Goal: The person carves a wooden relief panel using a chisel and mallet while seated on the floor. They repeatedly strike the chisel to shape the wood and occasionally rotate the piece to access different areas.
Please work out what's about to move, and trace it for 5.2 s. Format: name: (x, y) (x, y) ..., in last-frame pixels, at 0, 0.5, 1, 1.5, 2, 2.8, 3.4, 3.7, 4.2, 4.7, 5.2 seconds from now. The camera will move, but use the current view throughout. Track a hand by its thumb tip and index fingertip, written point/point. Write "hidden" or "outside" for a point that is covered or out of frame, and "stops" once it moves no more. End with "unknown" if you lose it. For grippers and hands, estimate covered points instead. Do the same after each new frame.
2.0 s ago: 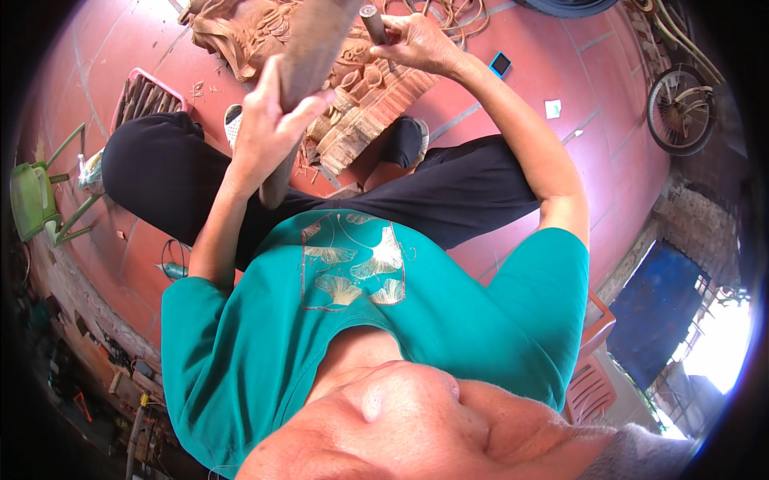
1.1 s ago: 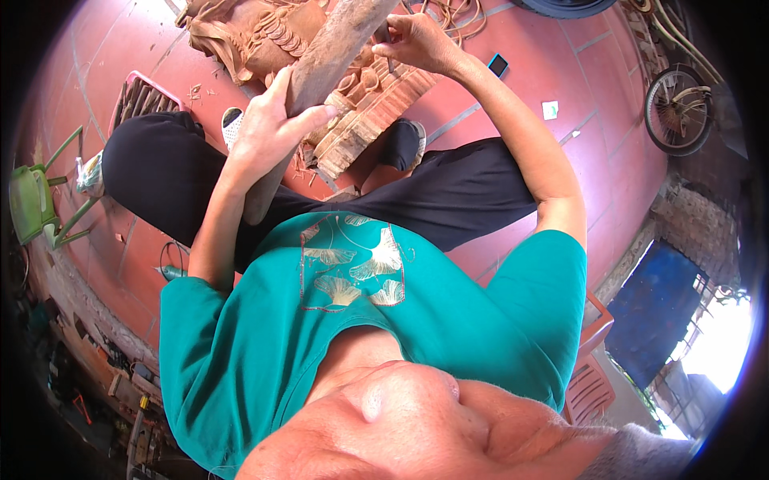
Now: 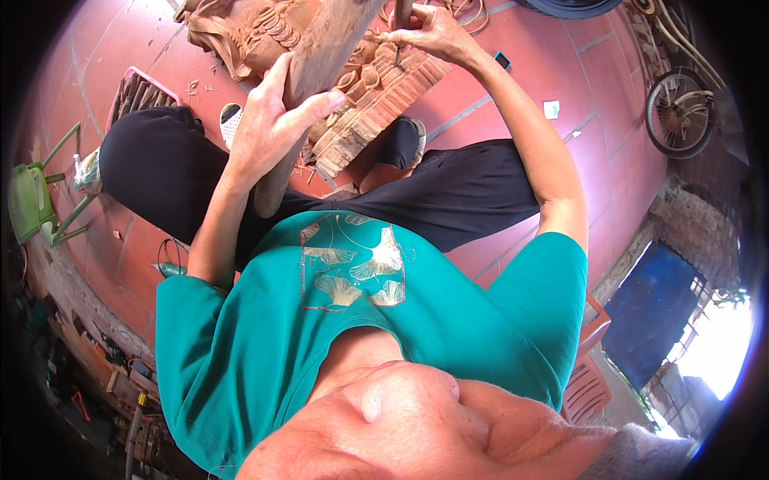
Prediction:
flat wooden mallet club: (315, 66) (304, 63) (308, 70) (311, 63) (305, 58) (313, 71) (315, 71) (311, 70) (297, 69) (256, 70) (236, 73)
wood-handled carving chisel: (400, 24) (391, 24) (410, 19) (393, 23) (389, 23) (428, 19) (419, 25) (416, 28) (441, 24) (429, 32) (422, 34)
left hand: (338, 95)/(316, 66) (336, 81)/(313, 52) (327, 90)/(308, 67) (341, 87)/(315, 56) (340, 85)/(310, 58) (336, 95)/(309, 67) (338, 97)/(313, 68) (335, 94)/(311, 65) (317, 88)/(302, 62) (276, 64)/(275, 64) (252, 58)/(257, 66)
right hand: (388, 37)/(391, 28) (382, 41)/(386, 33) (395, 27)/(400, 22) (383, 39)/(390, 31) (383, 41)/(382, 30) (416, 29)/(417, 22) (404, 40)/(410, 31) (401, 46)/(406, 33) (431, 38)/(429, 24) (424, 32)/(421, 28) (412, 40)/(412, 33)

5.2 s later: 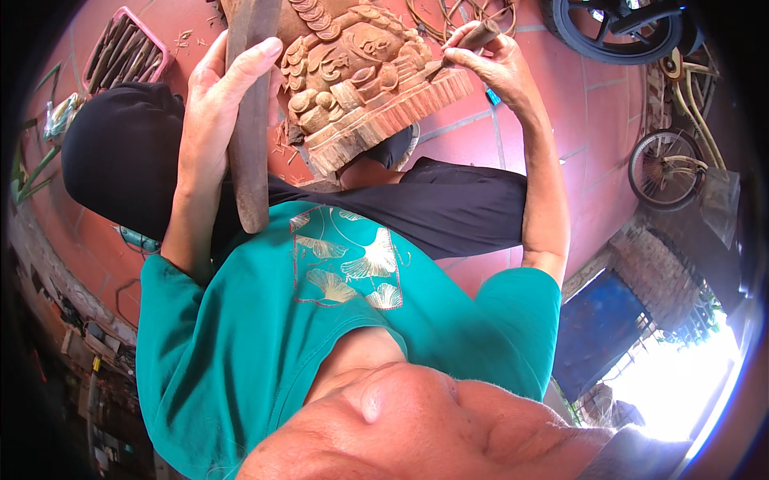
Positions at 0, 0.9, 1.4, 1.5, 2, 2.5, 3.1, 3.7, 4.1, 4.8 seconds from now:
flat wooden mallet club: (250, 54) (231, 55) (249, 59) (252, 58) (254, 60) (282, 62) (288, 63) (328, 67) (334, 64) (324, 65)
wood-handled carving chisel: (460, 50) (451, 52) (429, 48) (426, 45) (422, 44) (398, 43) (398, 44) hidden hidden (415, 45)
left hand: (276, 41)/(277, 47) (257, 50)/(260, 54) (275, 55)/(276, 51) (276, 58)/(277, 51) (283, 65)/(280, 53) (313, 95)/(289, 43) (315, 98)/(288, 36) (330, 116)/(308, 57) (331, 115)/(309, 62) (335, 115)/(308, 47)
right hand: (448, 54)/(449, 46) (436, 50)/(443, 43) (414, 49)/(418, 40) (410, 50)/(413, 40) (403, 52)/(413, 35) (387, 55)/(393, 38) (389, 54)/(391, 37) (379, 59)/(386, 44) (386, 55)/(385, 39) (396, 51)/(409, 42)

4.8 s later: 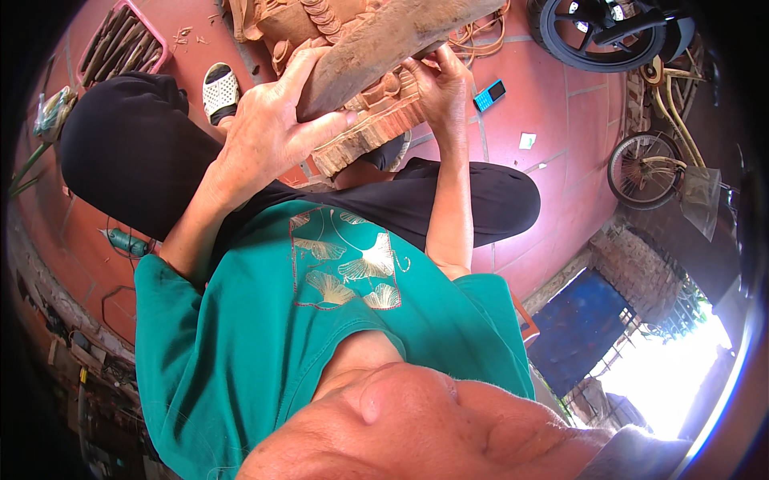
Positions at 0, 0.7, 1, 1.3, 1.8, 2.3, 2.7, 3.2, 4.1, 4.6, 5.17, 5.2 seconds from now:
flat wooden mallet club: (346, 67) (341, 67) (350, 71) (350, 71) (359, 82) (356, 78) (348, 72) (349, 71) (369, 78) (353, 73) stops
wood-handled carving chisel: (421, 54) (422, 54) (429, 55) (434, 56) (437, 57) (440, 58) (443, 59) (434, 60) (438, 62) stops
left hand: (355, 116)/(331, 49) (362, 113)/(335, 45) (348, 115)/(329, 59) (355, 115)/(333, 53) (349, 124)/(335, 70) (350, 124)/(333, 66) (353, 115)/(331, 54) (354, 117)/(331, 54) (361, 125)/(343, 61) (354, 118)/(334, 55) stops
right hand: (401, 59)/(415, 51) (398, 61)/(413, 48) (405, 59)/(422, 49) (410, 61)/(423, 47) (416, 63)/(422, 48) (410, 61)/(425, 50) (424, 62)/(441, 51) (413, 65)/(429, 54) (406, 69)/(424, 58) (417, 68)/(433, 57) stops

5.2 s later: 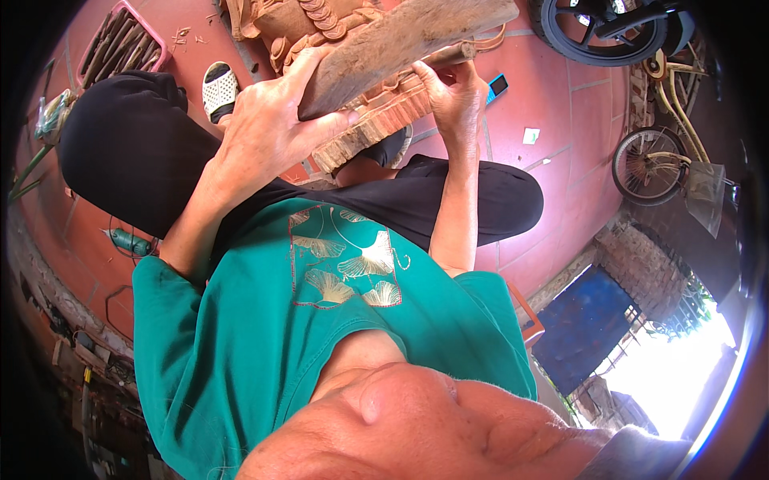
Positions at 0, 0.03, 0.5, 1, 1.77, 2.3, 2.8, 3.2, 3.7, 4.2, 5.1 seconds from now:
flat wooden mallet club: (348, 70) (351, 68) (362, 85) (353, 77) (345, 74) (368, 83) (368, 93) (370, 82) (344, 68) (365, 89) (346, 70)
wood-handled carving chisel: (437, 60) (437, 60) (439, 61) (440, 63) (434, 72) hidden hidden hidden (419, 68) (423, 67) (430, 66)
left hand: (350, 116)/(331, 50) (351, 116)/(332, 50) (352, 132)/(338, 69) (348, 122)/(331, 60) (348, 121)/(327, 54) (362, 139)/(352, 61) (356, 136)/(347, 72) (365, 137)/(355, 67) (351, 117)/(331, 49) (354, 136)/(343, 73) (350, 114)/(330, 51)
right hand: (414, 64)/(433, 56) (414, 64)/(432, 56) (414, 72)/(421, 59) (416, 66)/(428, 56) (412, 78)/(427, 71) (409, 82)/(420, 66) (412, 83)/(415, 68) (410, 79)/(415, 63) (401, 77)/(414, 60) (407, 82)/(411, 68) (406, 72)/(423, 60)

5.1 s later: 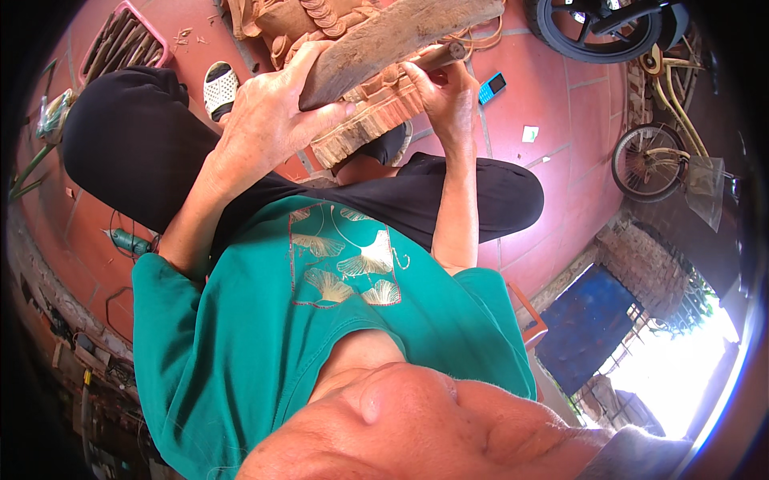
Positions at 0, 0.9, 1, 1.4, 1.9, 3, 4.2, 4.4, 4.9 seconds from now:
flat wooden mallet club: (346, 62) (348, 62) (349, 63) (362, 81) (345, 68) (387, 15) (384, 15) (386, 16) (397, 17)
left hand: (351, 105)/(331, 45) (351, 108)/(333, 44) (354, 110)/(337, 42) (348, 123)/(339, 61) (347, 118)/(329, 57) (353, 50)/outside (349, 50)/outside (355, 51)/outside (365, 53)/outside
right hand: (405, 68)/(422, 56) (394, 68)/(415, 56) (392, 69)/(413, 56) (396, 73)/(405, 61) (401, 68)/(413, 55) (400, 69)/(415, 55) (402, 60)/(420, 52) (400, 64)/(416, 54) (398, 65)/(413, 57)

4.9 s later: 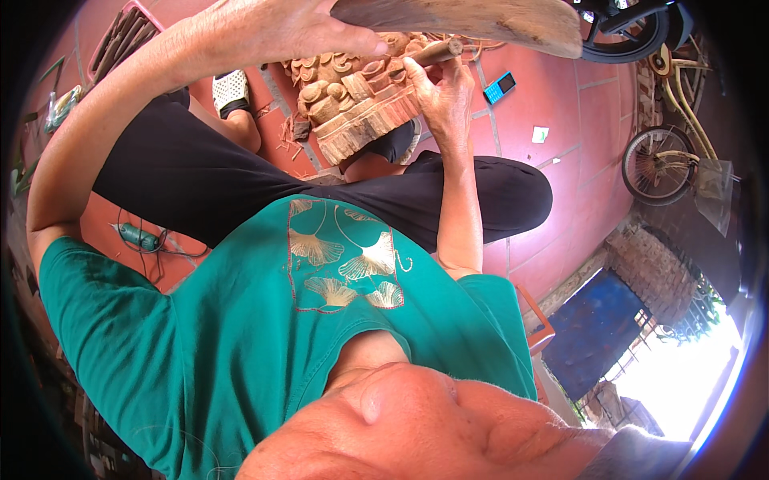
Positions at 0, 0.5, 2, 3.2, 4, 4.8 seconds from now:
flat wooden mallet club: (399, 12) (400, 24) (389, 16) (383, 20) (384, 34) (382, 15)
left hand: (367, 47)/outside (364, 61)/(360, 9) (354, 42)/outside (346, 52)/(342, 4) (354, 64)/(349, 15) (341, 42)/outside
right hand: (404, 62)/(419, 53) (401, 60)/(416, 55) (406, 66)/(410, 53) (405, 55)/(417, 46) (388, 61)/(398, 52) (391, 58)/(403, 48)

